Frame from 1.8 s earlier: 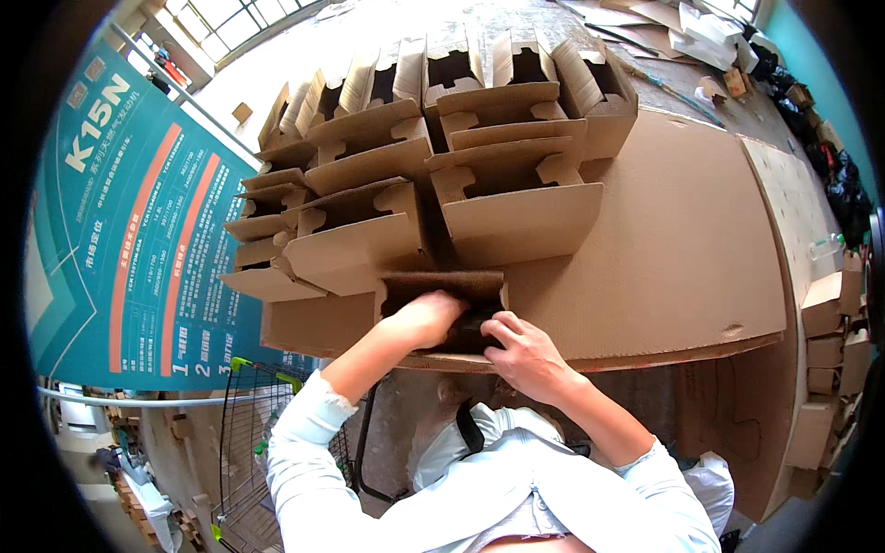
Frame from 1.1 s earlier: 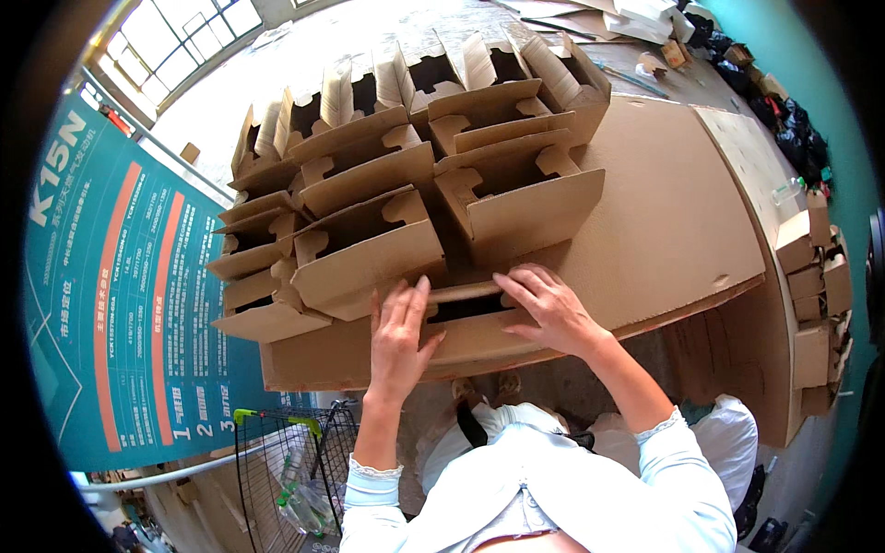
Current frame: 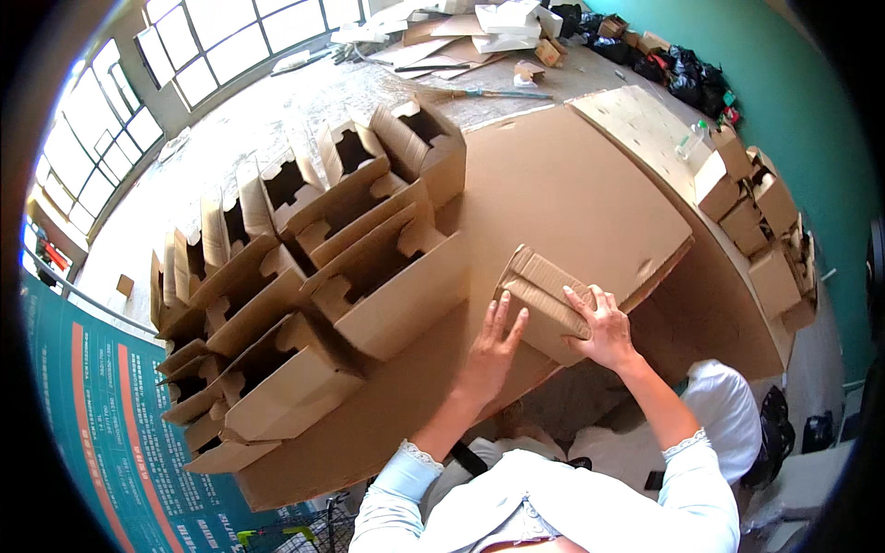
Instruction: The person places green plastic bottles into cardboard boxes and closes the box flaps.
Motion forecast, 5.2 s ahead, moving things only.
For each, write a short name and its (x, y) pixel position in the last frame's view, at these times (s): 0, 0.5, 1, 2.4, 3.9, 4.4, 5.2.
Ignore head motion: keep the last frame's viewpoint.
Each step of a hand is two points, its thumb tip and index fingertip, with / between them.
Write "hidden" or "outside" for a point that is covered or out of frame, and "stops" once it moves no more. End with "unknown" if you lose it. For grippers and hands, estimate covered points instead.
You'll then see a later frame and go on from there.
brown cardboard box: (546, 304) (497, 206) (481, 195) stops
brown cardboard box: (730, 149) (730, 149) (730, 149) (692, 146) (404, 369) (408, 365) (391, 398)
left hand: (505, 345)/(524, 311) (499, 363)/(496, 333) (519, 360)/(516, 334) (519, 355)/(517, 327) outside outside outside
right hand: (567, 342)/(565, 289) (517, 222)/(489, 190) (556, 194)/(549, 166) (719, 186)/(723, 186) (473, 353)/(460, 341) (476, 345)/(480, 341) (465, 402)/(467, 391)

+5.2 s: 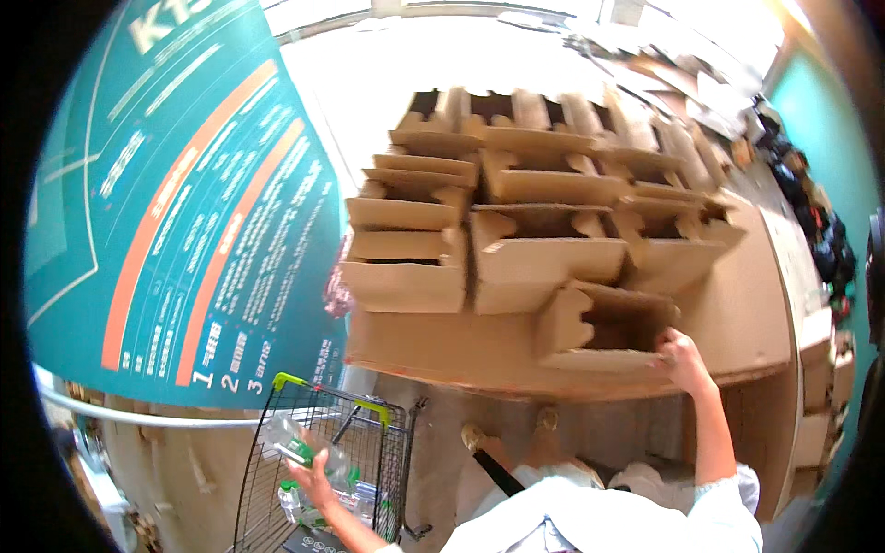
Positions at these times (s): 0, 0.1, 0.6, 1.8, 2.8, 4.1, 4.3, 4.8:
brown cardboard box: (608, 329) (605, 332) (636, 334) (614, 335) (717, 314) (714, 273) stops
green-capped plastic bottle: (307, 448) (343, 418) (661, 336) hidden hidden hidden hidden hidden
left hand: (323, 453)/(298, 437) (352, 434)/(321, 399) (648, 361)/(650, 322) (578, 364)/(599, 317) (701, 330)/(715, 307) (682, 282)/(695, 257) stops
right hand: (653, 365)/(659, 357) (649, 367)/(654, 359) (666, 372)/(667, 370) (627, 375)/(628, 315) (727, 331)/(726, 298) (811, 349)/(821, 339) (819, 337)/(832, 332) (814, 333)/(816, 339)

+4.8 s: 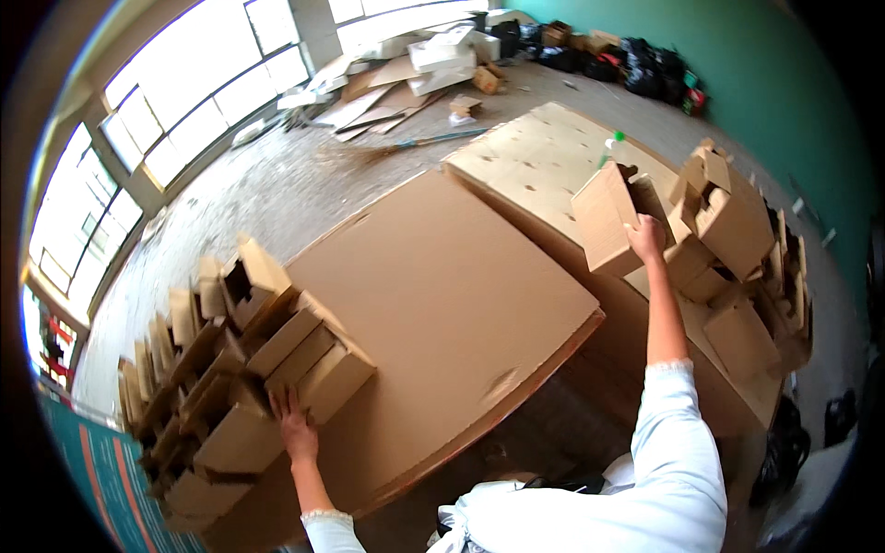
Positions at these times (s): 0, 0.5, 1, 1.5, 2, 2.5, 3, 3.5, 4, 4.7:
brown cardboard box: (618, 218) (304, 498) (231, 530) (258, 503) (281, 456) (276, 505) (229, 515) (233, 524) (233, 523) (247, 523)
green-capped plastic bottle: hidden hidden hidden outside outside outside (207, 530) hidden hidden hidden
left hand: (309, 413)/(293, 386) (346, 531)/(325, 515) outside outside outside outside (239, 542)/(210, 509) (273, 513)/(273, 500) (255, 536)/(226, 517) (270, 542)/(237, 515)
right hand: (625, 223)/(635, 225) (399, 493)/(390, 483) (273, 517)/(270, 515) (276, 490)/(268, 486) (298, 467)/(290, 458) (300, 506)/(294, 497) (295, 525)/(290, 522) (287, 529)/(283, 525) (277, 513)/(251, 488) (297, 527)/(251, 504)

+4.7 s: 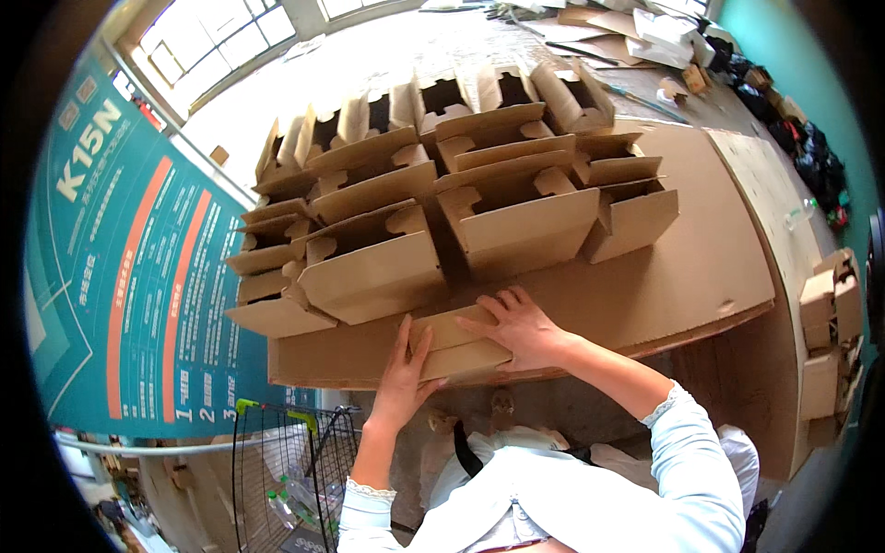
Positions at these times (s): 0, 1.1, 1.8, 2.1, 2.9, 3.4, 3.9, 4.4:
brown cardboard box: (463, 343) (694, 265) (694, 255) (696, 258) (678, 188) (609, 110) (632, 123) (632, 123)
left hand: (441, 381)/(432, 328) (574, 365)/(581, 337) (668, 287)/(652, 274) (673, 299)/(681, 319) (643, 300)/(637, 275) (607, 323)/(600, 300) (608, 315)/(602, 290) (594, 308)/(593, 283)
right hand: (504, 369)/(460, 319) (698, 273)/(714, 253) (692, 285)/(707, 253) (692, 282)/(704, 252) (671, 220)/(681, 195) (606, 142)/(611, 119) (649, 199)/(650, 178) (817, 310)/(832, 298)

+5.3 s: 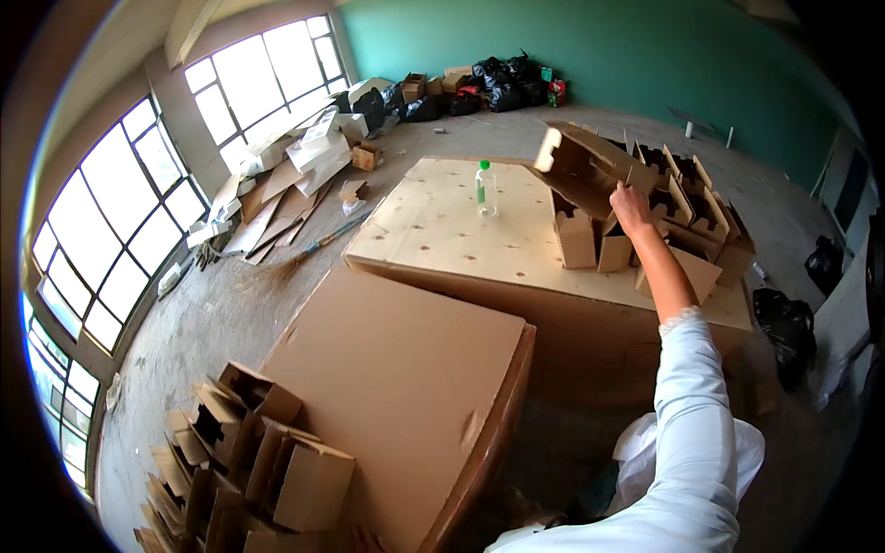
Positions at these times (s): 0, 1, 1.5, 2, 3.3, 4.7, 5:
brown cardboard box: (592, 169) outside outside outside outside outside (319, 552)
left hand: (380, 544)/(365, 529) outside outside unknown
right hand: (621, 200)/(619, 192) outside outside outside outside outside (329, 531)/(316, 526)

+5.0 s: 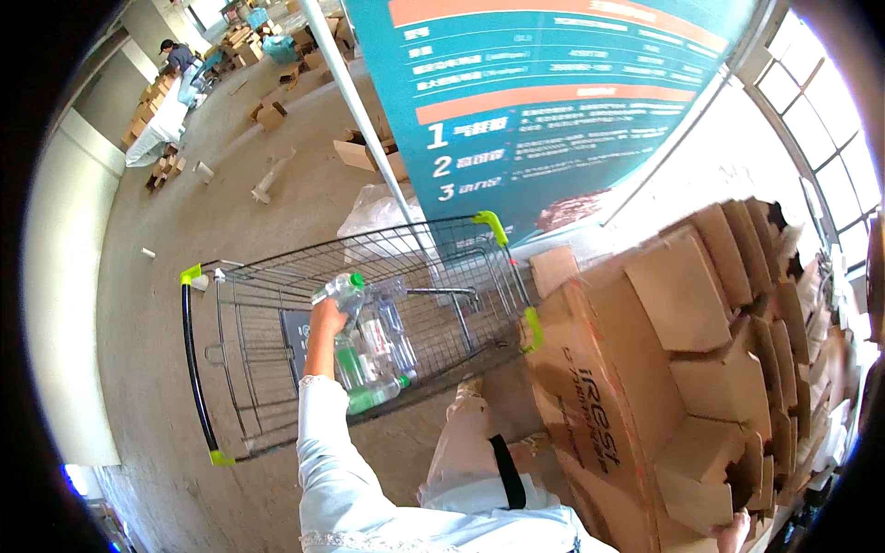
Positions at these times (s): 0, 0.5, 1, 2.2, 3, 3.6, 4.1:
brown cardboard box: (708, 473) (714, 495) (702, 490) (721, 484) (716, 484) (724, 485) (712, 476)
green-capped plastic bottle: (339, 290) (345, 293) (362, 279) (695, 464) (741, 486) (741, 486) hidden
left hand: (346, 314)/(338, 307) (347, 311)/(335, 286) (368, 282)/(349, 269) (666, 482)/(667, 470) (694, 493)/(710, 473) (743, 462)/(754, 446) (696, 478)/(723, 452)
right hand: (720, 528)/(727, 515) (722, 537)/(734, 528) (708, 537)/(719, 529) (698, 524)/(701, 526) (694, 532)/(725, 520) (710, 506)/(741, 497) (686, 512)/(732, 469)

